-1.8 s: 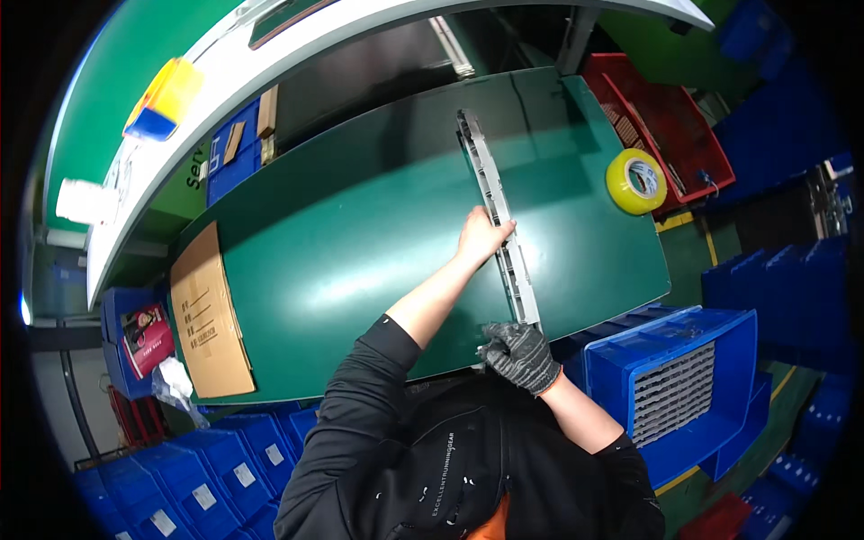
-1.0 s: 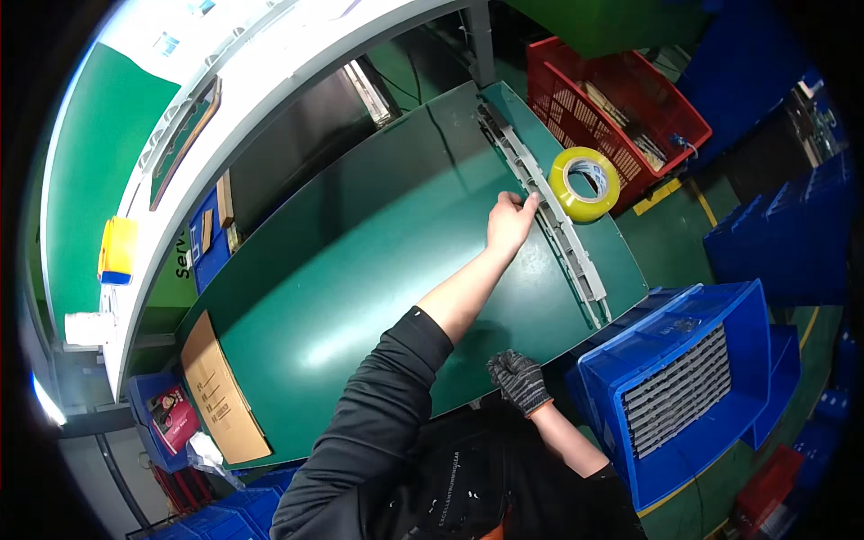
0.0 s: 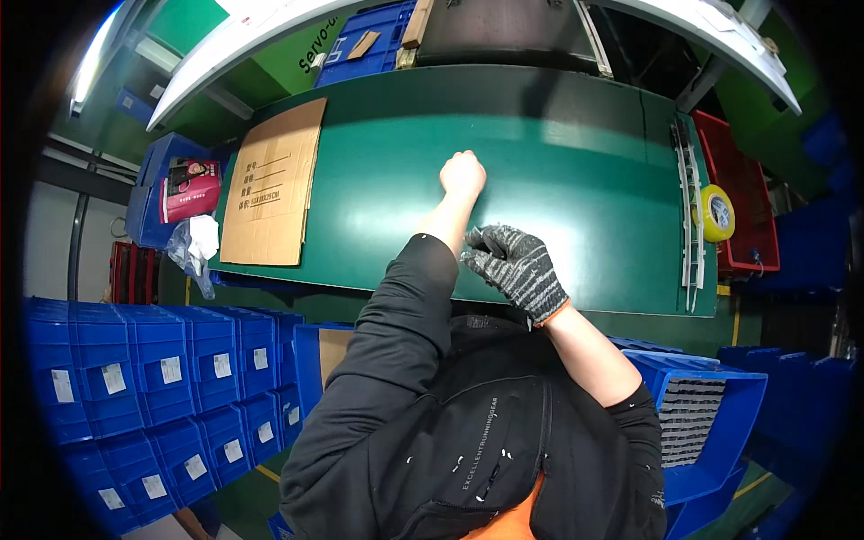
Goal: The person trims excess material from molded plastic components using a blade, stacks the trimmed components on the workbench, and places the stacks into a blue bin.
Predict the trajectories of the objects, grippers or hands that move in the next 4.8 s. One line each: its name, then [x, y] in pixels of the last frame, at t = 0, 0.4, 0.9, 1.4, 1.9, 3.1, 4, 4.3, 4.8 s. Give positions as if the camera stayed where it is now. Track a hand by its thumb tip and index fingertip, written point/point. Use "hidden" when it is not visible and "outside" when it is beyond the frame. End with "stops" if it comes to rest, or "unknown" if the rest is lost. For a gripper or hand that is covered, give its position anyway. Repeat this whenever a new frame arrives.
small trimming cutters: [473, 238] [540, 257] [589, 272] [596, 266] [590, 256] [591, 267] [614, 282] [616, 295] hidden
left hand: [472, 163]/[467, 164] [520, 181]/[516, 177] [489, 156]/[471, 130] [474, 166]/[457, 139] [311, 307]/[289, 309] [359, 258]/[332, 251] [335, 229]/[326, 228] [425, 123]/[416, 115] [436, 62]/[433, 45]
right hand: [467, 259]/[472, 240] [477, 205]/[493, 172] [580, 275]/[580, 284] [589, 267]/[585, 273] [584, 258]/[581, 264] [583, 269]/[580, 273] [605, 283]/[602, 287] [619, 296]/[616, 297] [612, 301]/[608, 306]

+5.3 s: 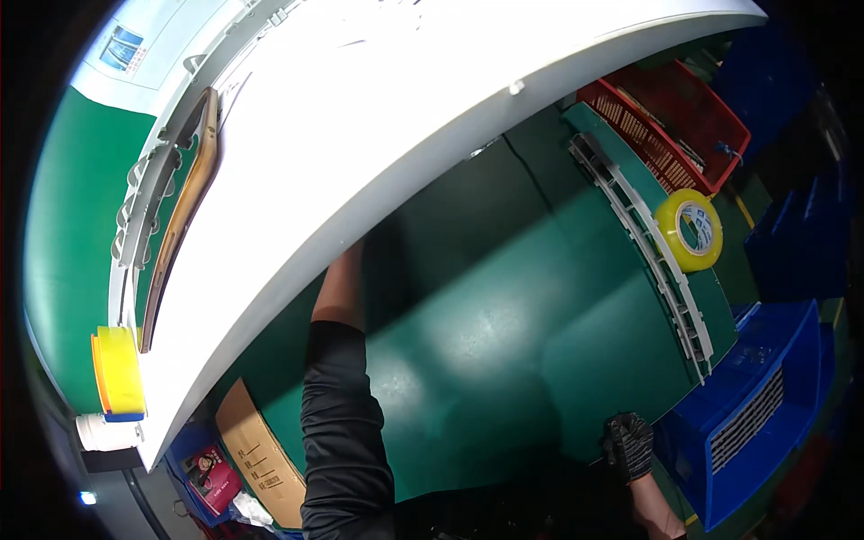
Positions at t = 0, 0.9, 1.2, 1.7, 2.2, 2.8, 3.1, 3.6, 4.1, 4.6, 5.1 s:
long gray plastic louver component: [258, 263] [258, 263] [428, 410] [474, 465] [472, 489] [472, 494] [471, 489] [475, 483] [503, 477] [505, 453] [506, 462]
small trimming cutters: hidden [519, 427] [527, 472] [476, 466] [455, 495] [476, 498] [493, 504] [476, 525] [481, 520] [485, 514] [490, 509]
left hand: [362, 203]/[357, 182] [428, 483]/[423, 469] [438, 448]/[414, 438] [458, 535]/[454, 525] outside/[467, 522] outside/[469, 530] outside/[467, 524] [453, 537]/[470, 523] outside/[489, 518] outside/[463, 521] outside/[474, 524]
right hand: [611, 423]/[611, 427] [518, 438]/[515, 440] [525, 476]/[523, 479] [457, 483]/[456, 477] [455, 509]/[457, 493] [490, 507]/[481, 495] [500, 516]/[495, 509] [486, 528]/[489, 518] [497, 505]/[477, 497] [511, 499]/[506, 496] [494, 517]/[489, 508]

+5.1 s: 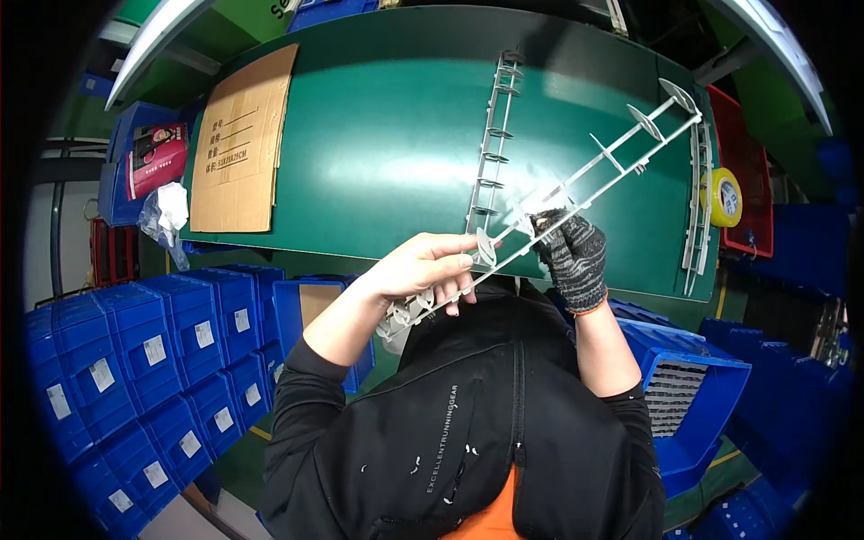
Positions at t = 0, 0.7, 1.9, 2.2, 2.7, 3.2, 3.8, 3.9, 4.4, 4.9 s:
long gray plastic louver component: [527, 227] [502, 191] [537, 142] [553, 138] [577, 169] [504, 150] [456, 130] [454, 126] [424, 133] [449, 141]
long gray plastic louver component: [495, 146] [495, 146] [495, 146] [495, 146] [495, 146] [495, 146] [495, 146] [495, 146] [495, 146] [518, 159]
small trimming cutters: [543, 219] [525, 208] [498, 218] [498, 237] [570, 191] [525, 205] [480, 209] [477, 208] [493, 180] hidden
left hand: [468, 260]/[490, 248] [484, 252]/[479, 246] [467, 217]/[475, 230] [473, 218]/[469, 226] [481, 228]/[488, 240] [444, 199]/[474, 209] [413, 185]/[451, 193] [413, 185]/[451, 192] [405, 191]/[430, 192] [402, 166]/[407, 161]
right hand: [542, 229]/[536, 222] [532, 226]/[534, 223] [510, 231]/[505, 229] [511, 243]/[501, 266] [549, 200]/[540, 205] [527, 215]/[523, 218] [491, 216]/[487, 214] [485, 217]/[482, 214] [485, 195]/[503, 183] [517, 217]/[525, 202]

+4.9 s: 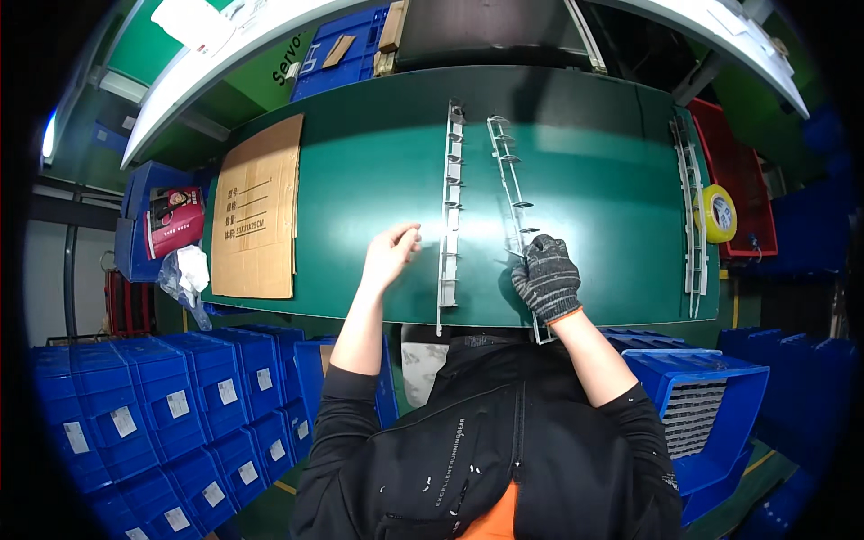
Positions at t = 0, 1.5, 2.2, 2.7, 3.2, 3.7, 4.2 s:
long gray plastic louver component: [517, 220] [434, 355] [444, 346] [450, 347] [491, 266] [304, 255] [502, 267]
small trimming cutters: hidden [486, 284] [494, 282] [506, 275] [532, 266] [522, 266] [621, 228]
left hand: [413, 232]/[417, 226] [476, 260]/[481, 276] [477, 261]/[485, 276] [482, 265]/[490, 276] [492, 277]/[488, 274] [143, 318]/[164, 344] [295, 286]/[319, 287]
right hand: [523, 270]/[529, 255] [497, 300]/[504, 297] [492, 302]/[490, 291] [504, 292]/[503, 289] [506, 282]/[507, 292] [506, 273]/[498, 275] [588, 220]/[588, 218]

